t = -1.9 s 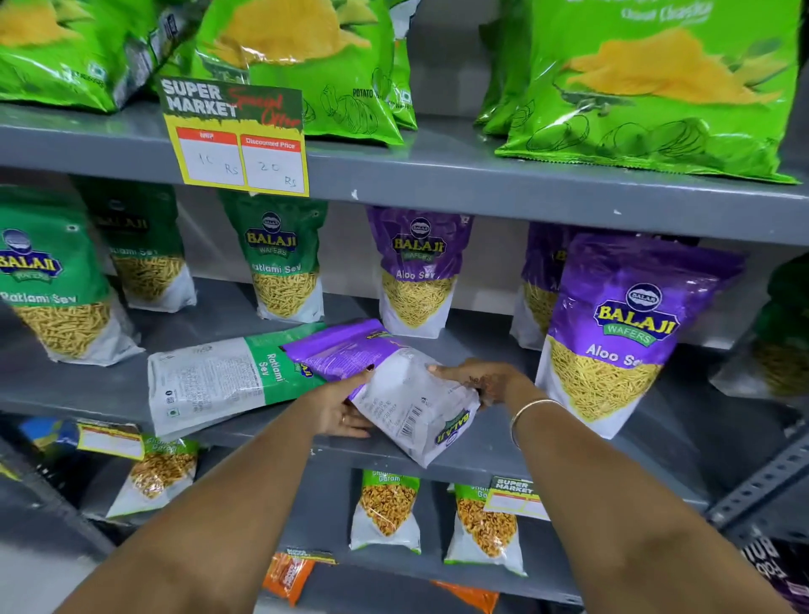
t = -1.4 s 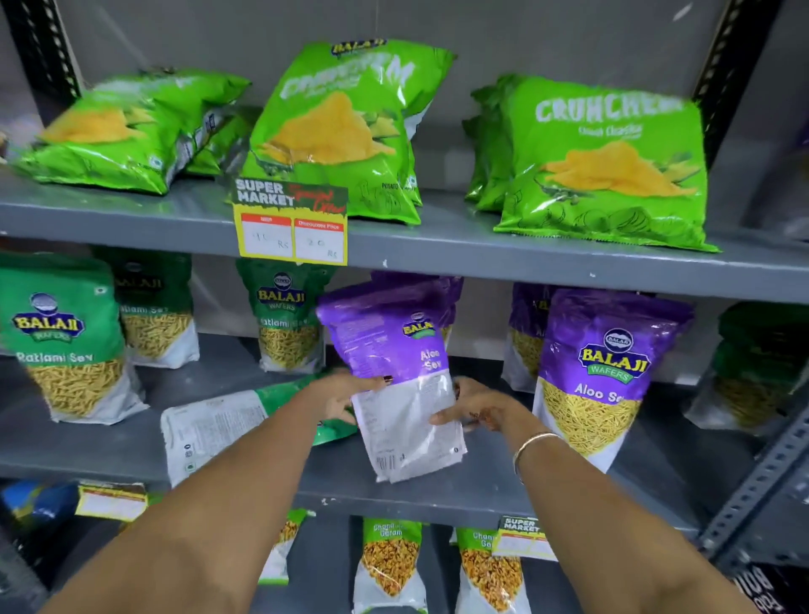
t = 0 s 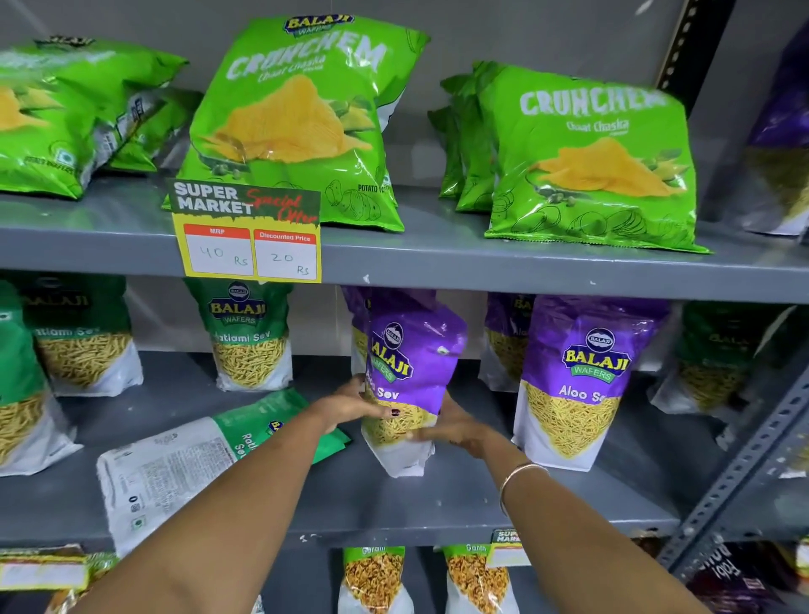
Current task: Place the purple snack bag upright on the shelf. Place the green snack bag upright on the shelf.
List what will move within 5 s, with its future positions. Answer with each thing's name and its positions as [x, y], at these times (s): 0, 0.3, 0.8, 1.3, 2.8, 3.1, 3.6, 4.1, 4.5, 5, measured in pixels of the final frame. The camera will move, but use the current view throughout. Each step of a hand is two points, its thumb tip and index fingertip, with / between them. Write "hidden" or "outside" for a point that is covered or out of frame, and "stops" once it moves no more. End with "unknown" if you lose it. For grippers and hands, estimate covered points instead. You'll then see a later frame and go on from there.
green Ratlami Sev bag: [196, 466] [196, 466] [196, 466] [230, 466] [207, 367] [212, 388] [214, 383] [227, 375] [222, 372] [229, 372]
left hand: [394, 419]/[375, 387] [381, 417]/[360, 390] [382, 419]/[356, 396] [197, 410]/[195, 419] [158, 420]/[174, 407] [169, 409]/[184, 392] [193, 423]/[207, 370] [188, 427]/[193, 393] [174, 444]/[177, 420] outside
right hand: [408, 443]/[413, 400] [428, 426]/[428, 391] [423, 426]/[425, 401] [350, 450]/[353, 466] [225, 360]/[266, 375] [247, 417]/[242, 395] [209, 442]/[240, 405] [227, 425]/[250, 394] [231, 451]/[264, 446] [24, 449]/[91, 420]

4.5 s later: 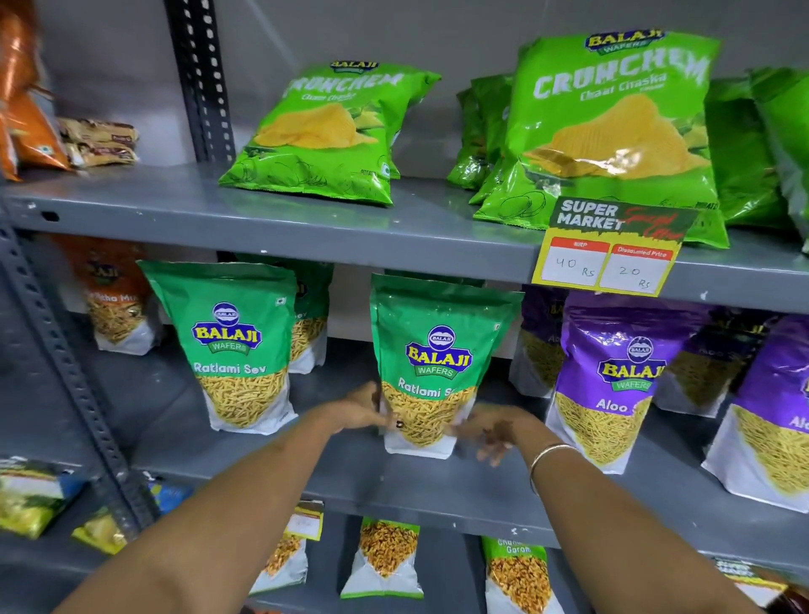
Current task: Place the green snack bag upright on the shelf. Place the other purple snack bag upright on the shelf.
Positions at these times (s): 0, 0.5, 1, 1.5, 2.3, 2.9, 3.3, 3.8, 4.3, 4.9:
green Ratlami Sev bag: [434, 365] [440, 365] [440, 365] [440, 365] [440, 365] [440, 365] [432, 364] [424, 395] [423, 399] [416, 405]
green Ratlami Sev bag: [233, 346] [233, 346] [241, 352] [217, 378] [230, 377] [211, 378] stops
left hand: [397, 426]/[385, 404] [228, 429]/[213, 412] [224, 424]/[215, 407] [193, 456]/[190, 430] [203, 452]/[204, 416] [300, 474]/[296, 477] [408, 438]/[385, 415] [389, 477]/[368, 450] [389, 478]/[369, 448] [500, 493]/[485, 494]
right hand: [442, 439]/[455, 437] [284, 415]/[316, 395] [230, 419]/[280, 392] [205, 448]/[267, 414] [221, 447]/[273, 409] [402, 461]/[438, 448] [430, 434]/[449, 400] [416, 475]/[443, 433] [416, 477]/[439, 433] [569, 463]/[597, 453]

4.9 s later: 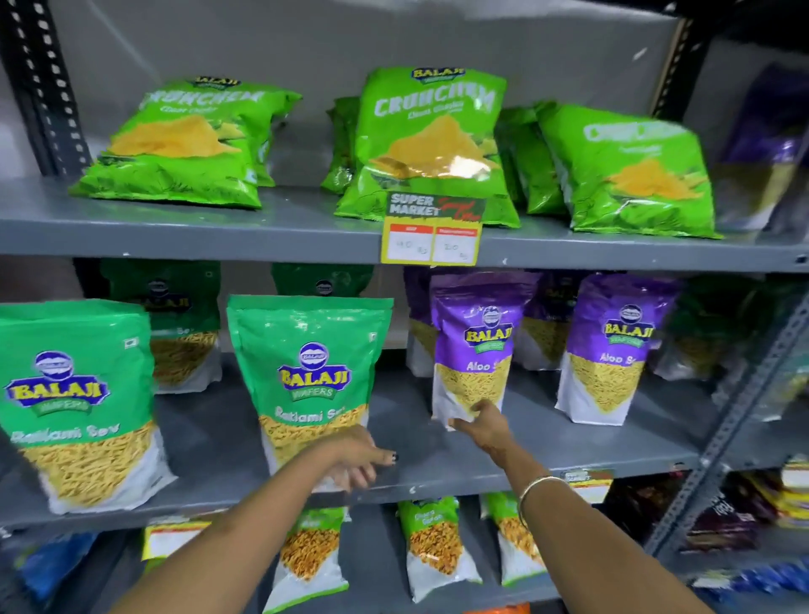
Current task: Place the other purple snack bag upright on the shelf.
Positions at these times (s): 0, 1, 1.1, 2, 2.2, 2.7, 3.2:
purple Aloo Sev bag: [477, 348] [490, 375] [492, 377] stops
purple Aloo Sev bag: [612, 348] [612, 348] [612, 348] [612, 348] [608, 346] [591, 348] [611, 371]
left hand: [396, 453]/[386, 459] [483, 441]/[452, 430] [483, 443]/[449, 432] [517, 492]/[499, 509] [577, 439]/[561, 441] [628, 398]/[571, 390] [637, 426]/[594, 408]
right hand: [452, 418]/[475, 407] [503, 439]/[510, 407] [506, 442]/[511, 408] [551, 428]/[571, 405] [610, 407]/[628, 387] [623, 401]/[616, 377] [655, 420]/[644, 399]

